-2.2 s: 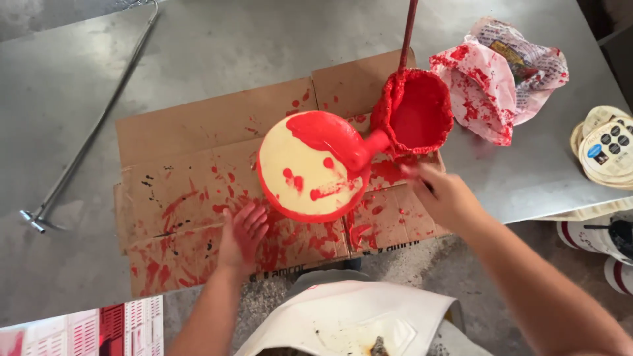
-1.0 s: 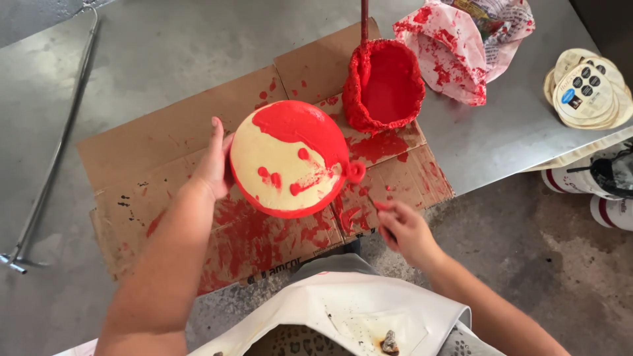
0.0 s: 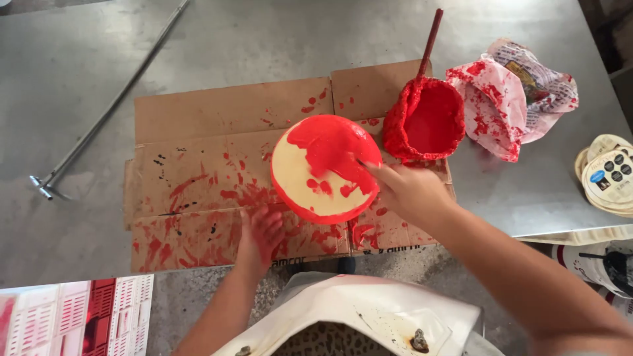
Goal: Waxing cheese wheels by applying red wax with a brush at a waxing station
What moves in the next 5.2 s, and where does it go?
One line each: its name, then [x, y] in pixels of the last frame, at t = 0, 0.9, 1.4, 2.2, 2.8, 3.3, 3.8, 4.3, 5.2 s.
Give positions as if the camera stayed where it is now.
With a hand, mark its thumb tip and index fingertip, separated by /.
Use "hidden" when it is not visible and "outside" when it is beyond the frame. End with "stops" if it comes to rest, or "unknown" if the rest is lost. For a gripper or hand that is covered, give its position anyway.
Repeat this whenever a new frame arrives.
round cheese wheel coated in red wax: [326, 168] [326, 168] [326, 168] [326, 168] [326, 168] [327, 165] [330, 164] [326, 165] [333, 157]
small paint roller with black handle: [341, 154] [390, 179] [376, 215] [362, 174] [356, 141] [390, 180] [424, 217] [440, 164] [384, 131]
left hand: [240, 211]/[266, 206] [234, 209]/[262, 214] [251, 125]/[276, 141] [247, 142]/[271, 158] [245, 130]/[274, 145] [259, 118]/[284, 134] [277, 96]/[305, 120] [248, 135]/[282, 146] [251, 200]/[275, 196]
right hand: [381, 179]/[372, 169] [405, 217]/[402, 207] [390, 250]/[388, 244] [382, 216]/[381, 200] [376, 194]/[378, 186] [387, 224]/[386, 222] [381, 244]/[384, 237] [386, 183]/[388, 183] [415, 167]/[414, 178]

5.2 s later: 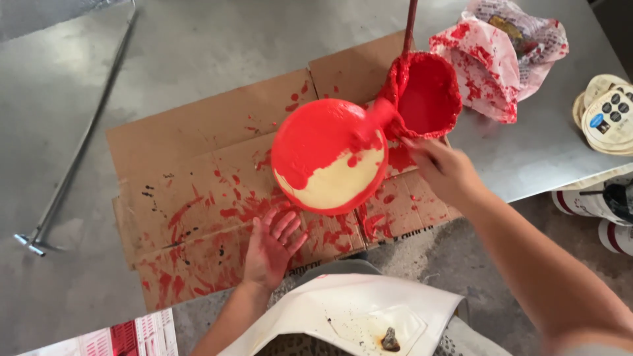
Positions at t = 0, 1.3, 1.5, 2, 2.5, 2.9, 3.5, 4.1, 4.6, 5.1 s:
small paint roller with black handle: [378, 122] [366, 136] [374, 158] [342, 171] [344, 183] [278, 156] [278, 172] [286, 186] [282, 192] [298, 194]
left hand: [254, 221]/[278, 209] [279, 244]/[296, 239] [274, 256]/[293, 247] [283, 268]/[299, 259] [253, 281]/[268, 271] [216, 295]/[231, 285] [205, 287]/[219, 280] [199, 286]/[214, 278] stops
right hand: [417, 153]/[418, 165] [400, 163]/[390, 151] [425, 181]/[413, 167] [405, 198]/[378, 181] [387, 214]/[377, 215] [309, 192]/[304, 207] [297, 215]/[301, 217] [312, 225]/[317, 228] [307, 232]/[323, 234] [316, 230]/[333, 234]

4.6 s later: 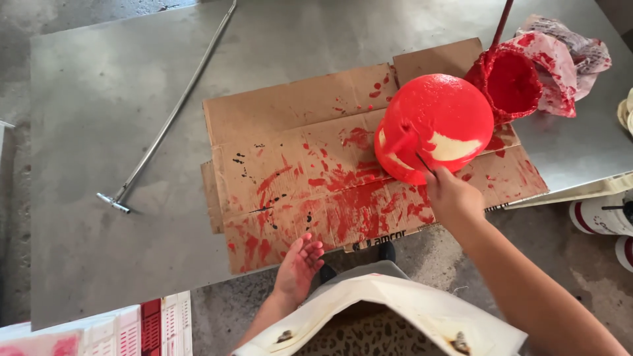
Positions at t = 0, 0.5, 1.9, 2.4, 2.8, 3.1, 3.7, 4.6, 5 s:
small paint roller with black handle: [405, 144] [418, 147] [424, 166] [460, 155] [436, 117] [485, 132] [472, 138] [473, 160] [433, 106]
left hand: [300, 242]/[309, 238] [295, 246]/[304, 241] [291, 249]/[300, 246] [301, 242]/[310, 240] [312, 234]/[318, 232] [318, 233]/[325, 229] [325, 236]/[332, 232] [315, 236]/[322, 232] [332, 231]/[339, 228]
right hand: [433, 178]/[440, 185] [439, 178]/[448, 186] [441, 204]/[439, 199] [511, 181]/[502, 175] [484, 139]/[475, 139] [534, 146]/[526, 145] [520, 157]/[516, 153] [514, 184]/[511, 180] [478, 126]/[480, 125]

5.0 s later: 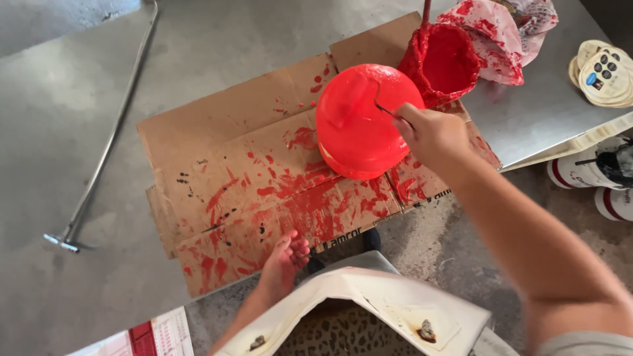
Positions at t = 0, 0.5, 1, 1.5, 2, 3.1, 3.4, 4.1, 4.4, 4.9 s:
small paint roller with black handle: [356, 103] [414, 133] [433, 134] [402, 149] [401, 122] [369, 111] [394, 146] [452, 142] [392, 131] [400, 106]
left hand: [285, 239]/[295, 234] [283, 244]/[293, 237] [289, 244]/[297, 236] [284, 246]/[293, 239] [270, 250]/[281, 243] [256, 257]/[267, 252] [255, 259]/[266, 252] [246, 263]/[259, 257] [250, 261]/[263, 253] [289, 230]/[298, 223]
right hand: [403, 119]/[406, 118] [458, 160]/[453, 152] [477, 157]/[474, 148] [451, 158]/[448, 153] [448, 143]/[444, 134] [407, 127]/[413, 129] [428, 170]/[426, 165] [488, 180]/[480, 166] [445, 153]/[445, 145] [446, 115]/[446, 113]

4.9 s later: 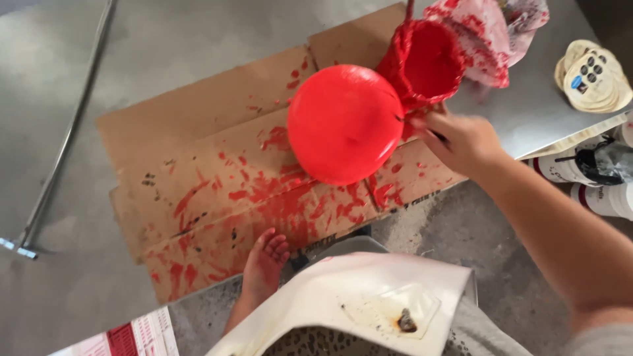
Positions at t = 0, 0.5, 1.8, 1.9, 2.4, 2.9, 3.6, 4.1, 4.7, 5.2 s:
small paint roller with black handle: [374, 119] [457, 78] [446, 97] stops
round printed cheese label: [589, 76] [589, 76] [614, 51] [604, 38] [371, 97] [359, 108] [358, 110] [352, 107] stops
left hand: [262, 239]/[272, 230] [294, 226]/[302, 219] [317, 236]/[314, 233] [324, 234]/[323, 227] [318, 251]/[316, 245] [300, 232]/[296, 223] [356, 133]/[350, 78] [298, 98]/[279, 68] [278, 190]/[257, 172] [270, 231]/[249, 217]
right hand: [420, 132]/[420, 128] [482, 115]/[482, 102] [629, 65]/outside [622, 50]/outside [403, 121]/[397, 109] [371, 147]/[371, 129] [392, 112]/[392, 95] [390, 109]/[378, 94] [384, 83]/[374, 63] [355, 129]/[344, 127]

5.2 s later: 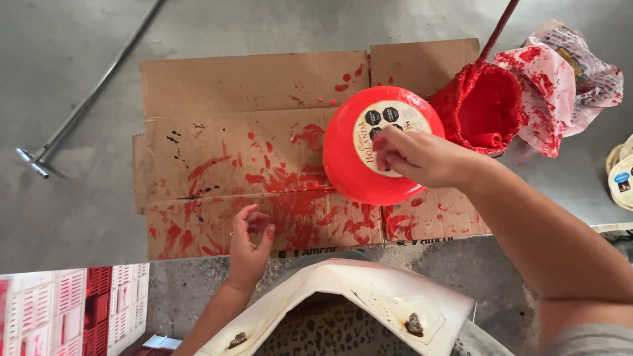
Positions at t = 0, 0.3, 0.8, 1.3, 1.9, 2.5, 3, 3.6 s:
left hand: [272, 226]/[255, 206] [256, 232]/[244, 213] [247, 227]/[235, 208] [271, 198]/[262, 178] [289, 157]/[308, 159] [284, 152]/[304, 154] [292, 154]/[322, 164] [304, 161]/[336, 162]
right hand: [390, 158]/[379, 152] [398, 108]/[387, 93] [386, 132]/[371, 118] [499, 131]/[495, 115] [517, 187]/[496, 193] [473, 248]/[487, 234] [490, 124]/[451, 115] [442, 65]/[404, 94]

